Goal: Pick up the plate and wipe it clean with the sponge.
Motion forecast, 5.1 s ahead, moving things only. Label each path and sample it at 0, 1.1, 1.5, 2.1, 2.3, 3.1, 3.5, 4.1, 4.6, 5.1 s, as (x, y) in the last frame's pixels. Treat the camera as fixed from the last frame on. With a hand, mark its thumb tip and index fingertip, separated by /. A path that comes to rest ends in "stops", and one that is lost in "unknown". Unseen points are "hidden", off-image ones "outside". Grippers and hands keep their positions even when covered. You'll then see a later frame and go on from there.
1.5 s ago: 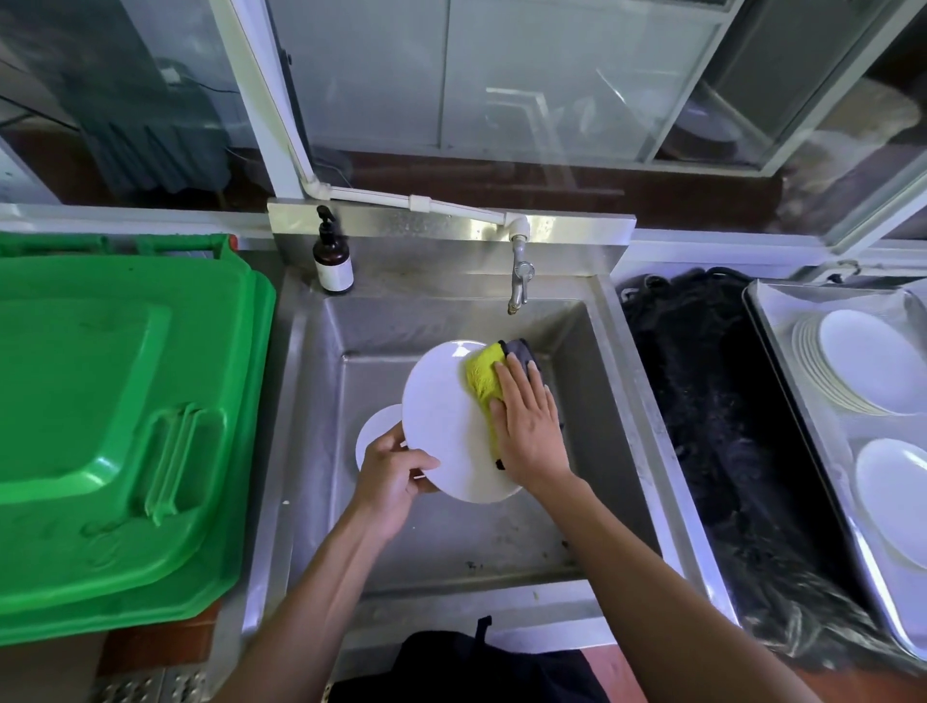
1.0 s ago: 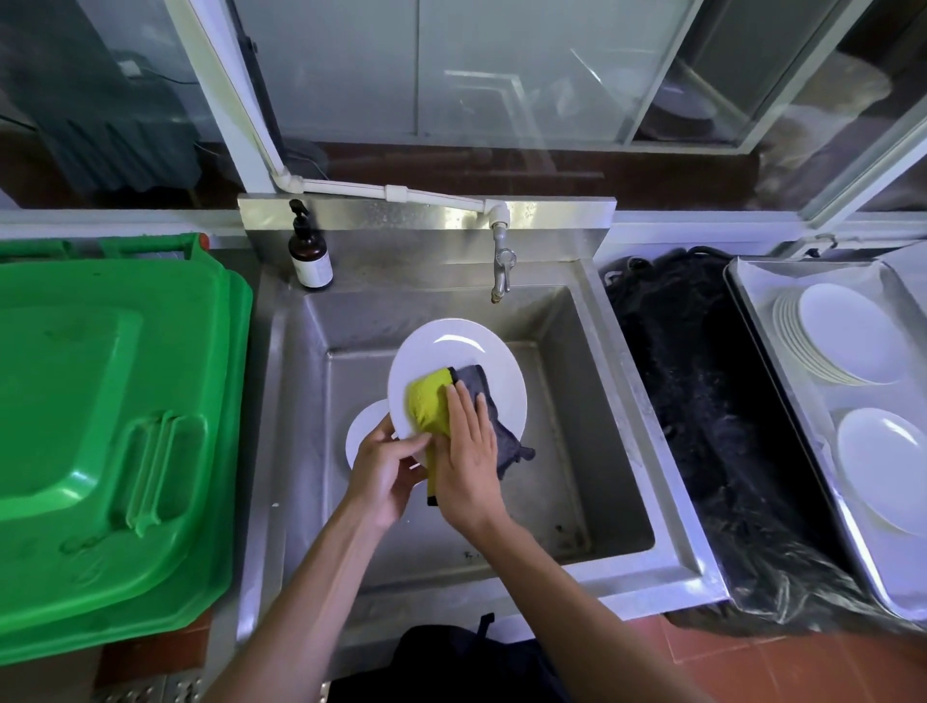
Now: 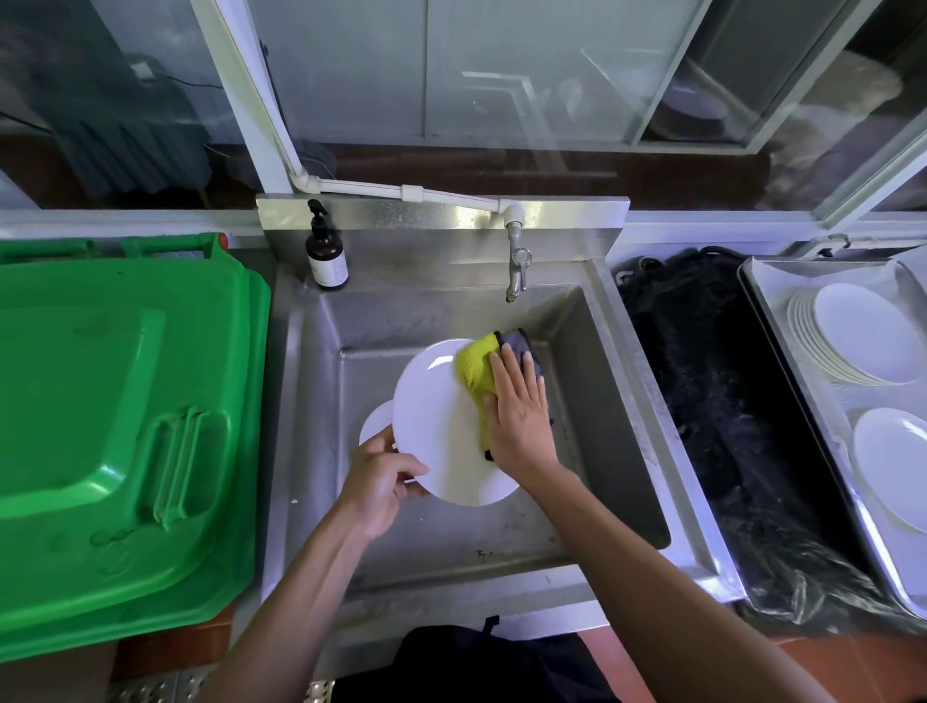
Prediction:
white round plate: (459, 422) (482, 433) (461, 426) (466, 407) (458, 401) (454, 412) (446, 427) (443, 446) (459, 404) (441, 409)
yellow and grey sponge cloth: (494, 371) (440, 372) (484, 367) (451, 414) (448, 415) (513, 391) (507, 398) (489, 407) (521, 391) (502, 425)
left hand: (425, 474)/(434, 436) (433, 476)/(446, 442) (425, 474)/(434, 438) (434, 466)/(441, 424) (429, 464)/(434, 420) (413, 469)/(422, 437) (397, 464)/(419, 435) (388, 454)/(439, 418) (378, 434)/(404, 449) (405, 414)/(411, 406)
right hand: (494, 392)/(496, 355) (436, 398)/(426, 357) (478, 386)/(479, 349) (443, 442)/(440, 398) (443, 449)/(439, 405) (509, 396)/(533, 362) (501, 403)/(517, 360) (496, 419)/(483, 380) (532, 402)/(528, 370) (515, 442)/(505, 408)

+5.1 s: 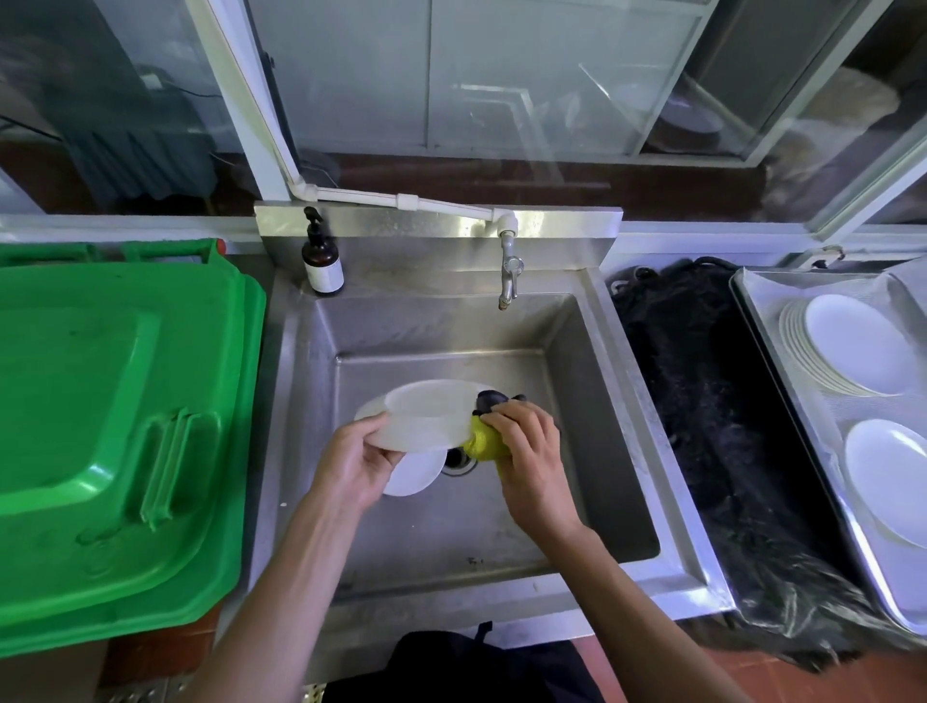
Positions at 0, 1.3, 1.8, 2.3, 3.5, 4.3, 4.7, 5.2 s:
white round plate: (429, 415) (410, 397) (424, 419) (439, 443) (459, 457) (440, 401) (426, 403) (445, 419)
yellow and grey sponge cloth: (488, 431) (441, 431) (482, 401) (458, 382) (466, 374) (467, 408) (467, 422) (495, 398)
left hand: (393, 419)/(399, 411) (390, 413)/(399, 398) (403, 443)/(408, 416) (420, 461)/(431, 435) (441, 478)/(453, 447) (426, 430)/(429, 403) (407, 430)/(410, 402) (422, 448)/(430, 421)
right hand: (501, 448)/(491, 414) (443, 449)/(447, 413) (490, 403)/(494, 372) (463, 392)/(460, 356) (477, 378)/(471, 350) (464, 428)/(472, 396) (462, 441)/(472, 408) (498, 401)/(507, 370)

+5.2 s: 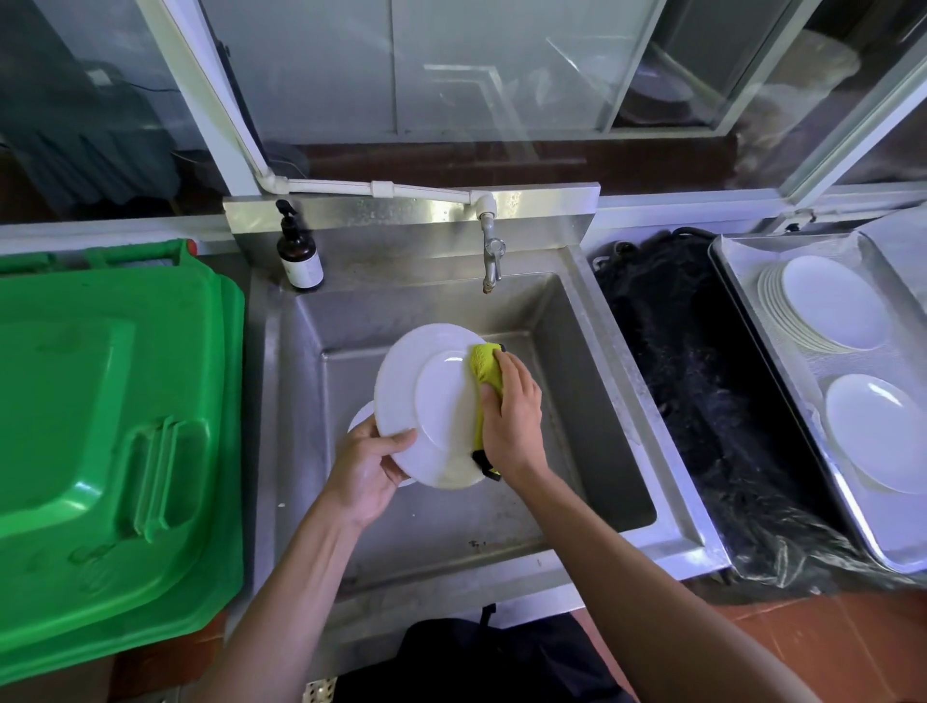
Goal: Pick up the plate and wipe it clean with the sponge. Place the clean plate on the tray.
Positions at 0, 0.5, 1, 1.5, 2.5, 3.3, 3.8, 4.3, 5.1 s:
white round plate: (439, 406) (485, 395) (566, 361) (745, 367) (848, 432) (838, 429) (846, 433) stops
yellow and grey sponge cloth: (487, 381) (527, 363) (684, 373) (908, 409) outside outside outside (823, 395) (455, 414)
left hand: (418, 437)/(424, 409) (478, 417)/(493, 398) (571, 388)/(609, 369) (766, 393)/(821, 386) (886, 463)/(921, 468) (861, 466)/(879, 463) (881, 457)/(861, 455) (749, 425)/(746, 416) (409, 449)/(410, 432)
right hand: (490, 385)/(497, 352) (531, 375)/(537, 338) (689, 388)/(697, 352) (904, 428)/(921, 392) outside outside outside (826, 410)/(824, 378) (463, 423)/(453, 396)

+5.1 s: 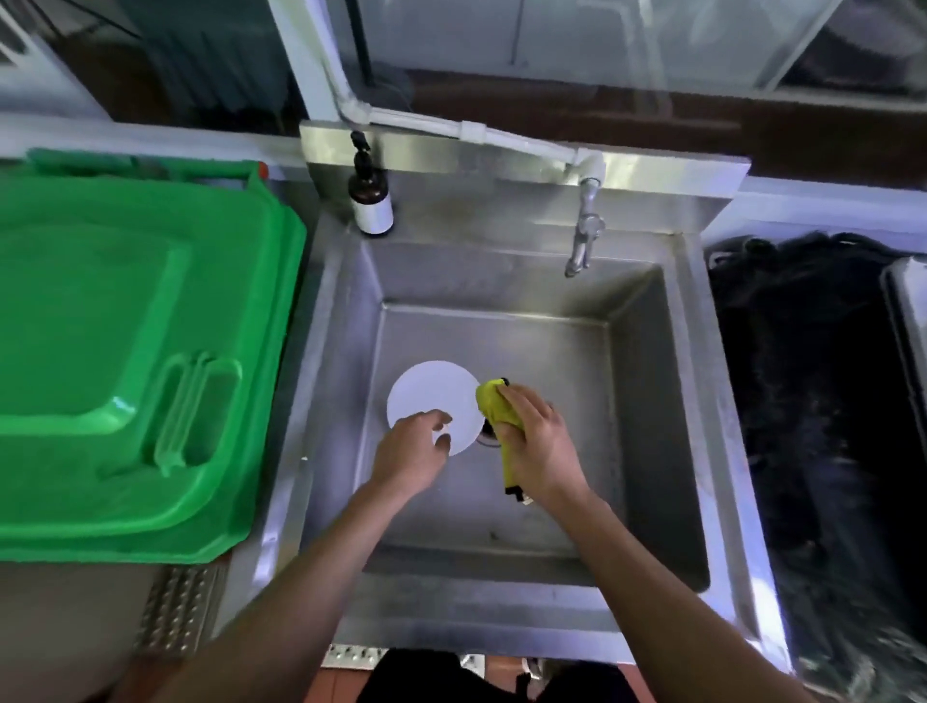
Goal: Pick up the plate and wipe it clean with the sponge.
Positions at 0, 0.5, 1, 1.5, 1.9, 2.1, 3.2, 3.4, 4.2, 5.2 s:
yellow and grey sponge cloth: (500, 413) (450, 398) (447, 407) (454, 404) (469, 416) (476, 421) (540, 395) (562, 379) (586, 370) (586, 415)
white round plate: (436, 407) (436, 407) (438, 409) (438, 408) (443, 414) (447, 415) (514, 432) (552, 438) (611, 450) (582, 391)
left hand: (443, 435)/(448, 416) (412, 427)/(408, 411) (406, 433)/(401, 419) (407, 425)/(402, 416) (423, 441)/(417, 437) (432, 445)/(422, 432) (476, 464)/(483, 425) (509, 470)/(514, 429) (579, 496)/(581, 447) (568, 477)/(568, 415)
right hand: (507, 426)/(502, 392) (455, 406)/(449, 382) (452, 416)/(445, 394) (461, 413)/(454, 392) (476, 425)/(468, 402) (483, 429)/(477, 405) (537, 419)/(529, 387) (553, 407)/(540, 373) (578, 399)/(558, 357) (576, 455)/(571, 393)

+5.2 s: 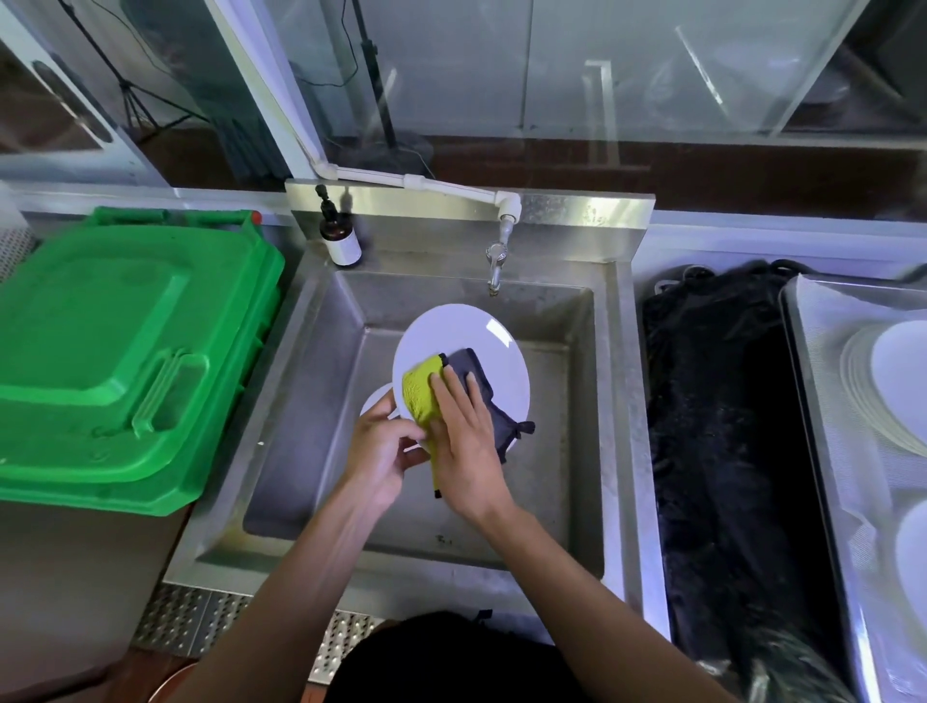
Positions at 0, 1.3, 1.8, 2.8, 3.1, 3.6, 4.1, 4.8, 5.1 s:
yellow and grey sponge cloth: (449, 394) (461, 367) (445, 374) (468, 401) (468, 407) (518, 391) (514, 400) (503, 392) (525, 388)
white round plate: (461, 380) (482, 424) (489, 422) (479, 389) (467, 384) (460, 394) (452, 416) (443, 419) (469, 400)
left hand: (428, 443)/(434, 393) (428, 460)/(447, 426) (432, 460)/(443, 436) (438, 449)/(449, 401) (430, 450)/(436, 404) (419, 450)/(427, 411) (395, 447)/(414, 420) (386, 418)/(453, 400) (413, 406)/(471, 370)
right hand: (439, 427)/(437, 376) (443, 399)/(439, 354) (432, 413)/(419, 367) (451, 438)/(453, 384) (457, 436)/(456, 393) (509, 402)/(533, 369) (508, 402)/(525, 360) (503, 400)/(500, 363) (534, 398)/(526, 372)

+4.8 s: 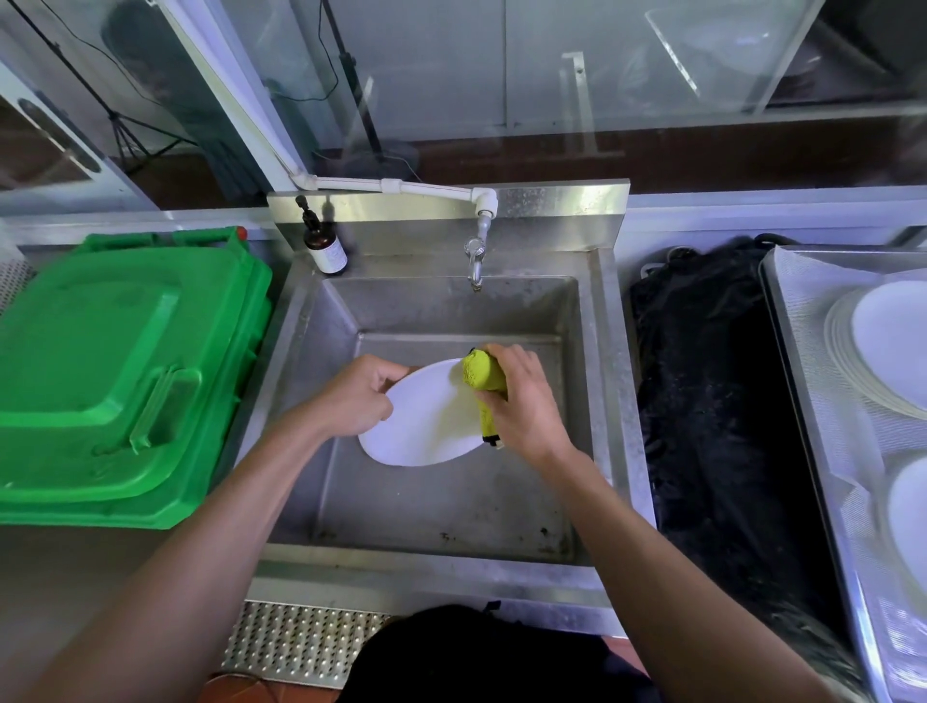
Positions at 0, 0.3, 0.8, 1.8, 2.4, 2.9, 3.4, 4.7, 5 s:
yellow and grey sponge cloth: (485, 383) (506, 377) (518, 379) (484, 385) (480, 378) (498, 386) (515, 365) (455, 333) (491, 334)
white round plate: (427, 413) (451, 393) (456, 379) (461, 374) (465, 364) (454, 370) (467, 401) (476, 410) (471, 392)
left hand: (371, 417)/(433, 393) (397, 403)/(450, 363) (402, 361)/(439, 393) (447, 389)/(453, 374) (448, 382)/(454, 371) (438, 393)/(445, 374) (445, 429)/(454, 403) (453, 428)/(458, 406) (456, 428)/(459, 405)
right hand: (486, 391)/(480, 354) (515, 387)/(506, 361) (530, 395)/(522, 363) (481, 396)/(489, 346) (481, 396)/(491, 357) (503, 397)/(513, 362) (526, 365)/(527, 335) (468, 345)/(455, 315) (504, 339)/(504, 307)

